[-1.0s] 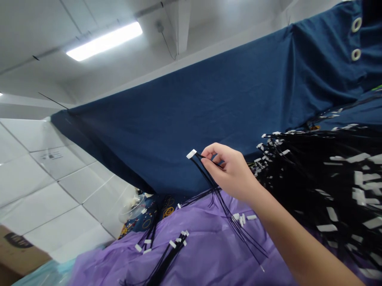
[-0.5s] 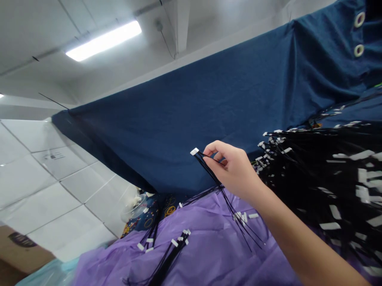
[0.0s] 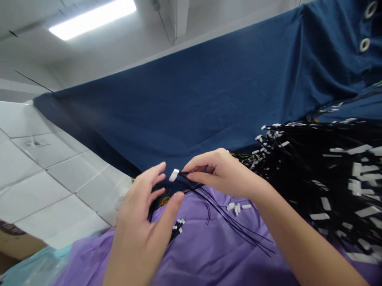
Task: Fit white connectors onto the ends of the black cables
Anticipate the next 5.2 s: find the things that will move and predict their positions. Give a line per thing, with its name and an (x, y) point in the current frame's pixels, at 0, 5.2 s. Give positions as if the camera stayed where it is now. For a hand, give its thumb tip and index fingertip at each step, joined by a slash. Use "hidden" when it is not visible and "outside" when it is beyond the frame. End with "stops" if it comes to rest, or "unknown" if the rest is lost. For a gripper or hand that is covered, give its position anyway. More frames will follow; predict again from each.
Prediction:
right hand: (191, 176)/(182, 179) (231, 170)/(228, 168)

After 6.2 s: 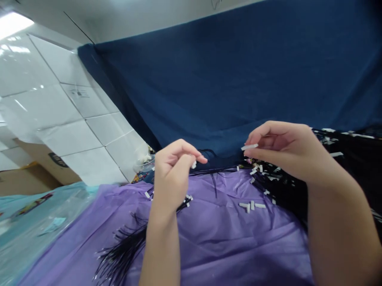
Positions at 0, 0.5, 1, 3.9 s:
black cable bundle with a white plug: (209, 159) (223, 217) (224, 204) (255, 161)
small white connector: (249, 147) (238, 157) (234, 154) (251, 126)
left hand: (192, 157)/(202, 159) (233, 157)/(231, 181) (230, 153)/(237, 169) (157, 178)/(158, 178)
right hand: (246, 153)/(252, 146) (235, 168)/(237, 157) (229, 161)/(230, 152) (253, 123)/(265, 114)

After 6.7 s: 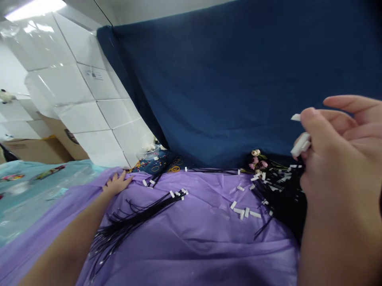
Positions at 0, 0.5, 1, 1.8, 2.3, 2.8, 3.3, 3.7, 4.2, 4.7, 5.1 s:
black cable bundle with a white plug: (300, 148) (314, 148) (300, 151) (257, 190) (237, 180) (227, 189) (223, 189) (219, 186) (216, 186) (216, 192) (218, 192)
small white connector: (297, 118) (311, 116) (297, 118) (243, 136) (217, 145) (218, 144) (215, 140) (211, 140) (214, 143) (211, 143) (209, 142)
purple cloth: (188, 234) (189, 229) (189, 228) (187, 224) stops
left hand: (133, 175)/(125, 173) (145, 177)/(142, 177) unknown
right hand: (302, 114)/(328, 102) (314, 112)/(342, 101) (306, 109)/(323, 103) (228, 135)/(234, 127) (220, 139)/(225, 131) (217, 143)/(218, 136) (217, 159)/(213, 150) (251, 127)/(245, 122) (282, 114)/(275, 124) (216, 148)/(227, 163) (213, 148)/(223, 166)

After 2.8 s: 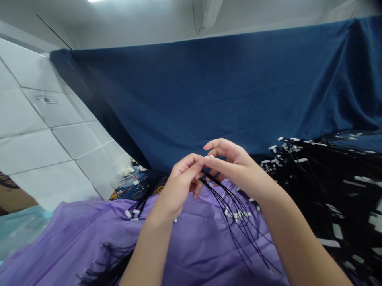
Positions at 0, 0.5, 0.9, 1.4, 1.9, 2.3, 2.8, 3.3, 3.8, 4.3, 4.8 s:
black cable bundle with a white plug: (222, 199) (218, 199) (213, 198) (211, 198) (212, 204) (215, 203) (210, 199) (207, 197) stops
small white connector: (205, 158) (202, 155) (198, 155) (201, 157) (199, 157) (196, 157) (193, 157) (185, 153) stops
left hand: (205, 159)/(207, 167) (199, 155)/(200, 165) (196, 155)/(197, 164) (199, 157)/(200, 167) (207, 164)/(207, 175) (211, 168)/(208, 164) (194, 154)/(199, 156) (185, 150)/(188, 154) (185, 149)/(190, 151) (186, 150)/(188, 154) (190, 151)/(191, 155)
right hand: (205, 158)/(204, 151) (207, 172)/(202, 164) (230, 139)/(223, 135) (248, 126)/(246, 134) (204, 161)/(216, 174) (203, 163)/(214, 178) (213, 148)/(207, 167) (214, 154)/(217, 174) (212, 155)/(219, 177) (211, 156)/(218, 177) (209, 158)/(228, 171)

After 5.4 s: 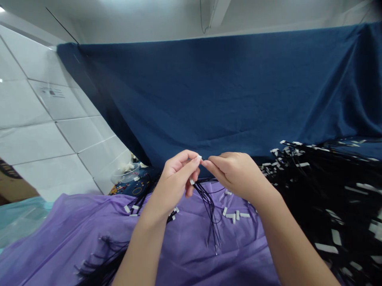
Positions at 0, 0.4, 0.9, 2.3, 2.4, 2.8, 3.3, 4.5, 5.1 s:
black cable bundle with a white plug: (208, 203) (209, 203) (209, 202) (207, 191) (206, 186) (208, 189) (211, 189) (195, 189) (192, 185)
small white connector: (199, 158) (199, 159) (204, 156) (188, 151) (180, 148) (172, 147) (175, 148) (186, 150) (183, 149)
left hand: (201, 158)/(201, 166) (201, 159)/(202, 166) (203, 171)/(207, 168) (193, 150)/(196, 155) (185, 147)/(189, 151) (175, 146)/(180, 148) (180, 147)/(184, 149) (192, 151)/(195, 153) (188, 149)/(192, 152)
right hand: (204, 163)/(217, 174) (203, 165)/(217, 175) (212, 157)/(218, 169) (207, 158)/(208, 155) (208, 161)/(208, 160) (200, 176)/(204, 176) (200, 174)/(201, 176) (216, 161)/(213, 163) (233, 150)/(227, 140)

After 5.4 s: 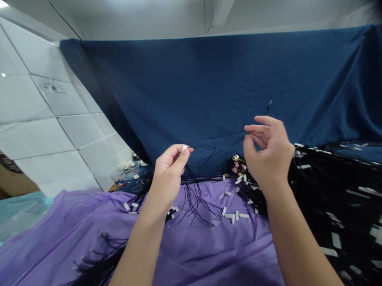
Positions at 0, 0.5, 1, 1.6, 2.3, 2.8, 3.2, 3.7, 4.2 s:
black cable bundle with a white plug: (193, 185) (202, 188) (202, 189) (201, 191) (201, 192) stops
small white connector: (184, 148) (186, 148) (185, 148) (187, 148) (187, 149) (186, 149) (187, 149) (190, 150) (194, 152)
left hand: (190, 149)/(193, 151) (191, 149)/(196, 151) (189, 147)/(195, 149) (191, 147)/(197, 150) (193, 148)/(195, 148) (194, 149)/(195, 147) (195, 148)/(196, 147) (196, 151)/(198, 148) (201, 152)/(204, 153)
right hand: (248, 137)/(254, 118) (228, 149)/(239, 124) (221, 161)/(224, 135) (220, 159)/(223, 138) (220, 155)/(225, 140) (218, 157)/(222, 141) (220, 158)/(222, 143) (221, 158)/(223, 144) (218, 155)/(223, 141)

